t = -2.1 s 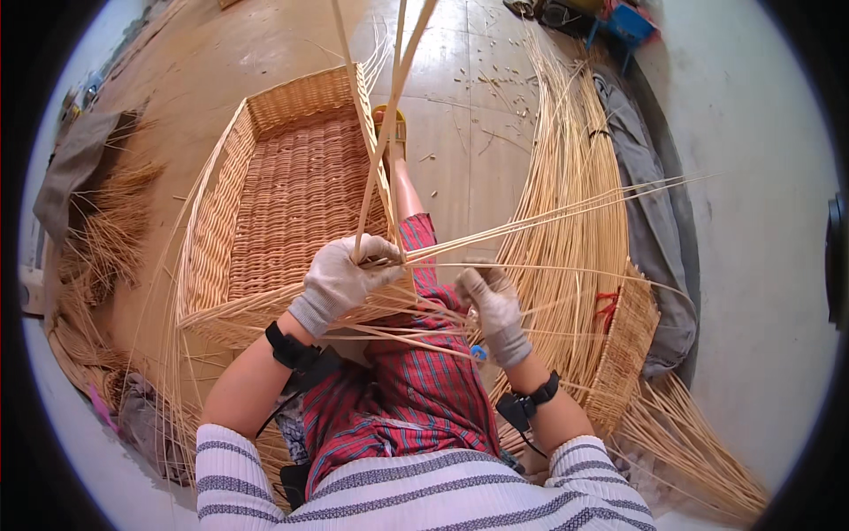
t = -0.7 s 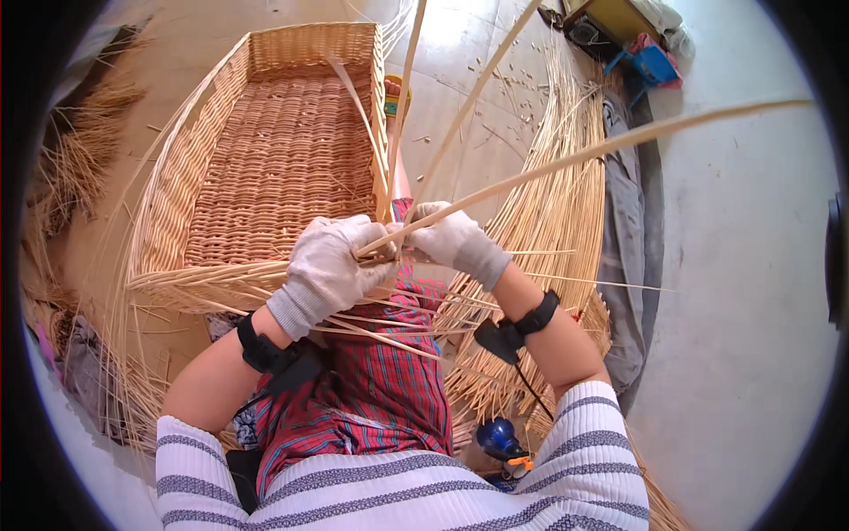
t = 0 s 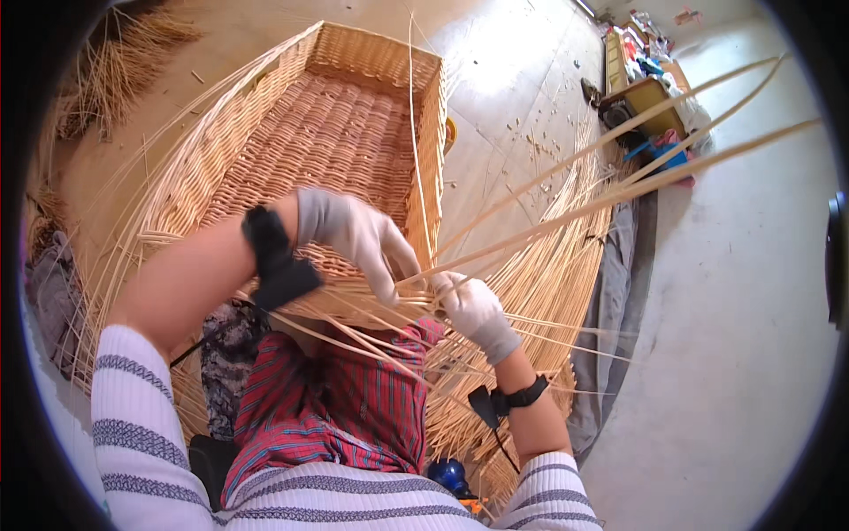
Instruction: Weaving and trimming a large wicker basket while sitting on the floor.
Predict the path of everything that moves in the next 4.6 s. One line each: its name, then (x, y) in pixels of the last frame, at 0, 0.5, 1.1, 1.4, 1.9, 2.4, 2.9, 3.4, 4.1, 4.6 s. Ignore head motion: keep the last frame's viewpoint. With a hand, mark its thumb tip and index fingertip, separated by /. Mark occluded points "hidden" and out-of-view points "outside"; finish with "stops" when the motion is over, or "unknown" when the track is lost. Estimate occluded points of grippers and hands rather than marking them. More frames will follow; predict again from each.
large rectangular wicker basket: (316, 166) (308, 164) (332, 168) (308, 168) (340, 168) (340, 162) (335, 166) (323, 165) (329, 170) (367, 177)
left hand: (400, 295)/(418, 277) (452, 213)/(458, 166) (387, 316)/(431, 271) (379, 308)/(417, 293) (389, 317)/(425, 287) (393, 320)/(431, 294) (387, 312)/(421, 305) (392, 311)/(422, 302) (401, 315)/(418, 301) (419, 315)/(424, 298)
right hand: (436, 290)/(433, 282) (437, 281)/(433, 287) (445, 274)/(437, 251) (481, 418)/(479, 405) (472, 296)/(490, 295) (469, 288)/(486, 288) (446, 266)/(443, 228) (452, 258)/(463, 229) (440, 256)/(452, 237) (474, 321)/(447, 337)

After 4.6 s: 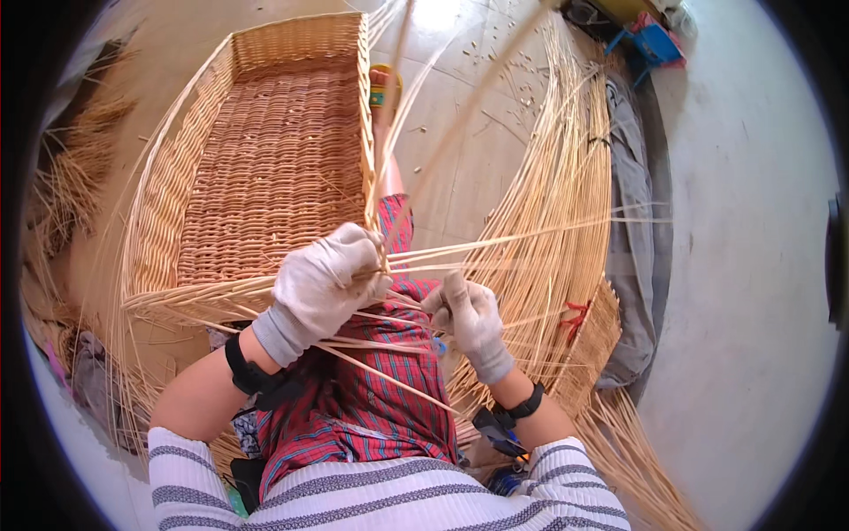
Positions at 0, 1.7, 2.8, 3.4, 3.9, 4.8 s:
large rectangular wicker basket: (265, 166) (240, 175) (235, 166) (243, 245) (197, 348) (192, 269)
left hand: (378, 285)/(374, 265) (367, 282)/(371, 267) (166, 239)/(156, 226) (150, 338)/(142, 326) (167, 442)/(150, 425) (442, 396)/(396, 295)
right hand: (447, 272)/(431, 296) (389, 214)/(372, 173) (362, 187)/(376, 157) (415, 230)/(414, 205) (428, 415)/(438, 375) (448, 446)/(433, 408)

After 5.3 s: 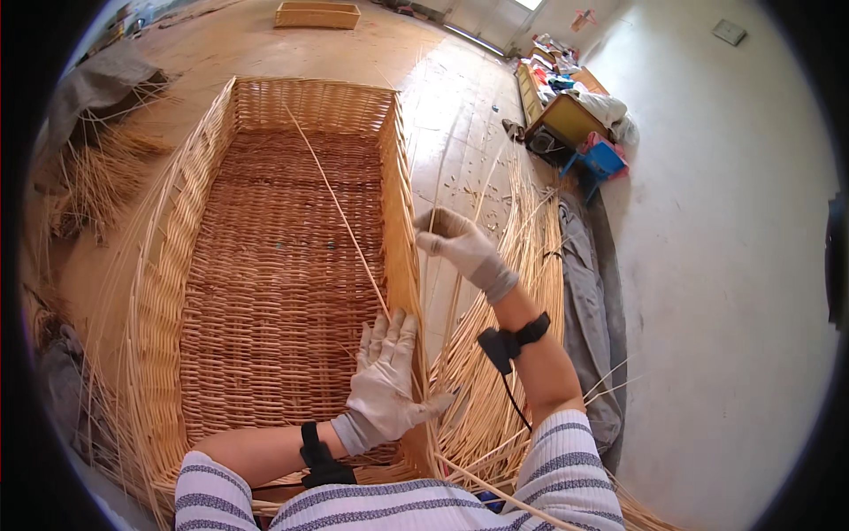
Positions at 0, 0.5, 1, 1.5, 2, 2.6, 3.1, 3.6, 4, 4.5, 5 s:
large rectangular wicker basket: (285, 279) (278, 291) (326, 307) (378, 323) (353, 286) (324, 271) (318, 270) (328, 269) (300, 296) (288, 325) (289, 317)
red-handled pruning shears: hidden hidden hidden hidden (398, 449) (406, 398) (422, 308) (409, 356) (432, 398) (448, 390) (448, 390)
left hand: (450, 398)/(405, 319) (443, 406)/(406, 328) (438, 408)/(407, 328) (432, 426)/(410, 346) (434, 425)/(407, 344) (441, 425)/(414, 340) (442, 419)/(410, 336) (446, 418)/(402, 332) (421, 383)/(388, 320) (404, 338)/(385, 296) (379, 301)/(363, 262)
right hand: (417, 235)/(412, 224) (417, 295)/(414, 274) (477, 334)/(483, 336) (391, 448)/(402, 447) (398, 452)/(402, 453) (396, 410)/(398, 388) (409, 328)/(416, 299) (402, 371)/(414, 361) (441, 388)/(442, 384) (399, 492)/(422, 432) (391, 490)/(426, 420)

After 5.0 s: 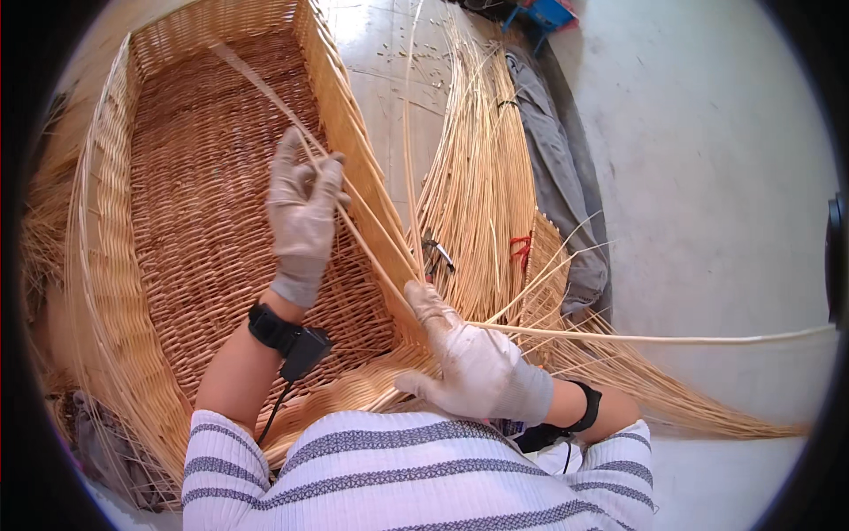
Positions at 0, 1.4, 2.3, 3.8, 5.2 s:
large rectangular wicker basket: (239, 219) (260, 188) (251, 213) (266, 247) (235, 220)
thin wicker strand: hidden hidden hidden (433, 241) (492, 150)
left hand: (334, 165)/(306, 131) (403, 254)/(404, 246) (359, 206)/(363, 201) (405, 385)/(405, 376) (424, 245)/(353, 177)
right hand: (407, 380)/(421, 286) (419, 294)/(399, 195) (497, 137)/(493, 131) (450, 183)/(435, 207) (425, 191)/(446, 170)

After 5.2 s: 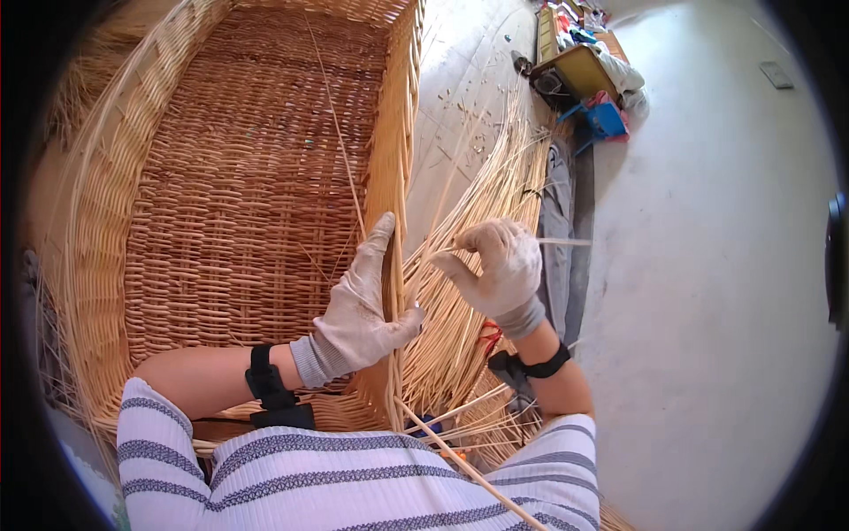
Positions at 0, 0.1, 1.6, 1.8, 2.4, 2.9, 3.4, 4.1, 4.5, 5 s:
large rectangular wicker basket: (252, 206) (250, 202) (244, 199) (224, 211) (240, 203) (315, 186) (322, 177) (300, 172) (295, 179) (296, 196)
thin wicker strand: (511, 242) (511, 253) (453, 260) (265, 161) (206, 146) stops
left hand: (418, 312)/(379, 218) (423, 316)/(392, 217) (421, 299)/(425, 277) (438, 314)/(450, 279) (431, 311)/(438, 296) (393, 296)/(405, 282) (357, 294)/(369, 285) (352, 288)/(362, 277) (390, 283)/(376, 245) (399, 276)/(393, 254)
right hand: (439, 262)/(468, 251) (438, 262)/(466, 256) (369, 298)/(328, 277) (341, 270)/(309, 230) (452, 314)/(466, 304) (414, 282)/(421, 262) (381, 299)/(382, 259) (385, 294)/(390, 269) (390, 296)/(396, 273) (414, 326)/(408, 306)

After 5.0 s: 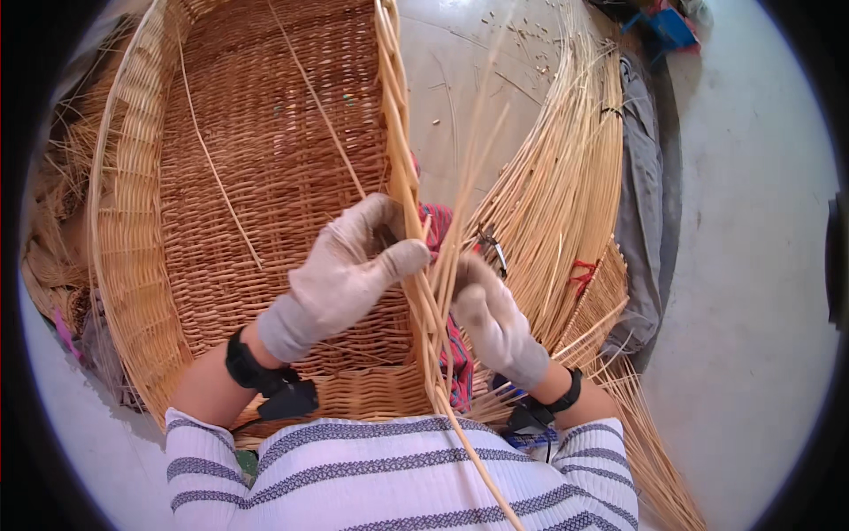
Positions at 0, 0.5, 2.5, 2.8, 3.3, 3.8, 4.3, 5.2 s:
large rectangular wicker basket: (265, 192) (262, 219) (212, 171) (215, 173) (205, 184) (178, 192) stops
thin wicker strand: hidden hidden (591, 48) (534, 182) (382, 162) (161, 72) (168, 112) (168, 112)
left hand: (424, 254)/(421, 221) (424, 271)/(422, 235) (458, 281)/(407, 165) (462, 281)/(414, 166) (461, 283)/(421, 176) (372, 189)/(330, 107) (359, 144)/(375, 113) (312, 161)/(300, 159)
right hand: (452, 314)/(449, 284) (412, 419)/(436, 387) outside/(505, 15) (402, 118)/(406, 145) (280, 159)/(277, 177) (656, 15)/outside (714, 44)/outside (351, 230)/(307, 118)

